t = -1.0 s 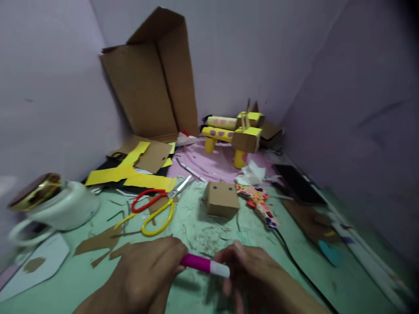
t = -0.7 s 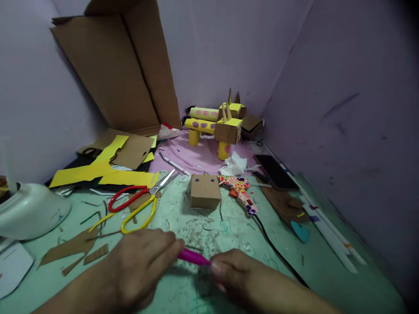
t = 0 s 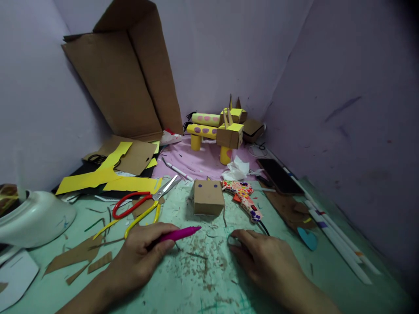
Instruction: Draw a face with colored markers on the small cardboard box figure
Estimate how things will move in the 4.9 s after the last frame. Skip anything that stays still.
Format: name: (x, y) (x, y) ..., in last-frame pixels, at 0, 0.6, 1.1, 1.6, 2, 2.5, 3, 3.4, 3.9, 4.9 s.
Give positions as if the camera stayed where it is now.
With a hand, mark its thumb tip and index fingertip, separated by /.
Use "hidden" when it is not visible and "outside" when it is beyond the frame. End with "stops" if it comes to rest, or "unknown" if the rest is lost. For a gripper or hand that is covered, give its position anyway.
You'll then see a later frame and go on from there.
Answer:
magenta marker: (175, 235) (238, 288) (340, 287) (328, 281) (327, 281) (322, 275) (327, 276) (327, 279) (329, 281) (326, 277)
white marker cap: (233, 241) (234, 252) stops
right hand: (237, 244)/(235, 247) outside/(214, 296) (337, 284)/(327, 279) (325, 281)/(313, 270) (324, 276)/(311, 268) (324, 270)/(310, 267) (327, 274)/(318, 266) (325, 276)/(314, 268) (327, 278)/(315, 270) (326, 277)/(311, 267)

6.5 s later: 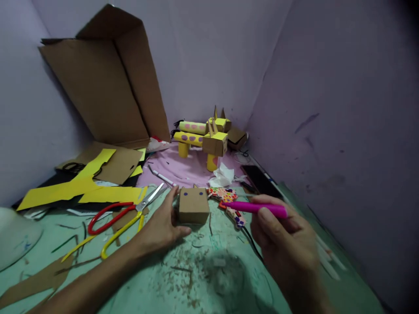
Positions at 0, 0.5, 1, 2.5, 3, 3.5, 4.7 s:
magenta marker: (255, 208) (234, 213) (228, 225) (224, 230) stops
small cardboard box figure with ears: (193, 205) (199, 213) (200, 214) stops
left hand: (190, 227)/(179, 186) (190, 229)/(185, 196) (188, 230)/(187, 198) stops
right hand: (262, 210)/(255, 202) (236, 207)/(225, 207) (216, 219)/(215, 218) (211, 223)/(209, 223) (210, 224)/(208, 226) stops

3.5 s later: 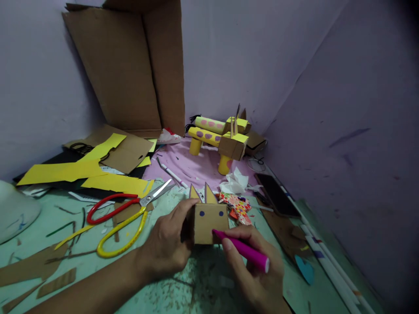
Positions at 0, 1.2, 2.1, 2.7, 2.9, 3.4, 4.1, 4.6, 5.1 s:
right hand: (225, 239)/(222, 239) (227, 237)/(225, 241) (234, 238)/(232, 240) (228, 237)/(224, 238) (229, 237)/(225, 239) (230, 236)/(226, 239) (228, 236)/(224, 238) (229, 235)/(226, 241) (230, 232)/(226, 237)

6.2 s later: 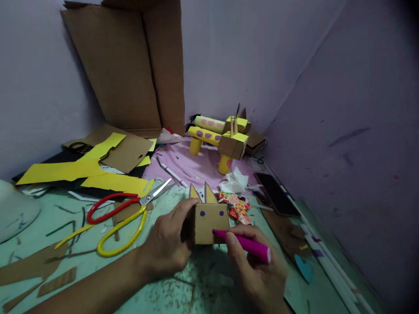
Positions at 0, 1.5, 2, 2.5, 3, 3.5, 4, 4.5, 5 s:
magenta marker: (243, 244) (243, 245) (257, 246) (243, 243) (243, 245) (242, 246) (244, 244) stops
right hand: (229, 231)/(225, 236) (230, 232)/(226, 239) (242, 232)/(238, 239) (231, 233)/(229, 238) (230, 234)/(228, 238) (228, 234)/(226, 240) (231, 231)/(229, 238) (229, 235)/(227, 241) (231, 231)/(228, 238)

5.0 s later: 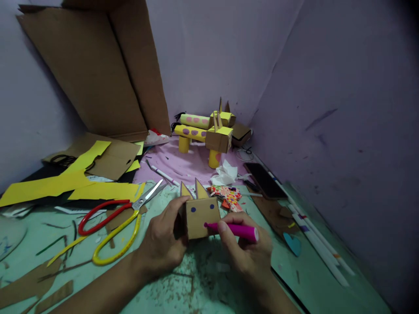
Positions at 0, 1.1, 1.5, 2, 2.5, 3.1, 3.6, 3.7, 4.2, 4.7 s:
magenta marker: (233, 230) (253, 216) (242, 223) (231, 225) (230, 225) (228, 228) (228, 228) (228, 229) (229, 226) (230, 226)
left hand: (184, 231)/(189, 199) (193, 228)/(186, 196) (192, 230)/(188, 197) (186, 232)/(189, 198) stops
right hand: (220, 221)/(218, 228) (237, 209)/(237, 197) (227, 221)/(222, 214) (219, 223)/(216, 220) (217, 224)/(212, 222) (215, 225)/(209, 223) (214, 227)/(208, 226) (215, 226)/(208, 225) (217, 223)/(213, 222) (218, 225)/(212, 224)

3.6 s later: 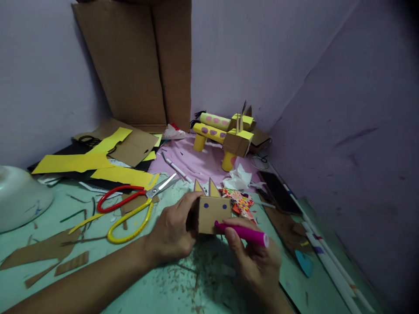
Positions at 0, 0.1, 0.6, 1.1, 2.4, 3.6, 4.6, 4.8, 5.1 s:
magenta marker: (243, 232) (243, 233) (245, 229) (246, 230) (245, 231) (247, 232) (251, 227) (249, 228) (246, 229)
right hand: (228, 228)/(223, 226) (228, 227)/(223, 225) (232, 225)/(228, 222) (232, 227)/(228, 224) (232, 225)/(228, 224) (234, 228)/(230, 224) (238, 220)/(234, 216) (237, 221)/(232, 222) (231, 222)/(228, 221)

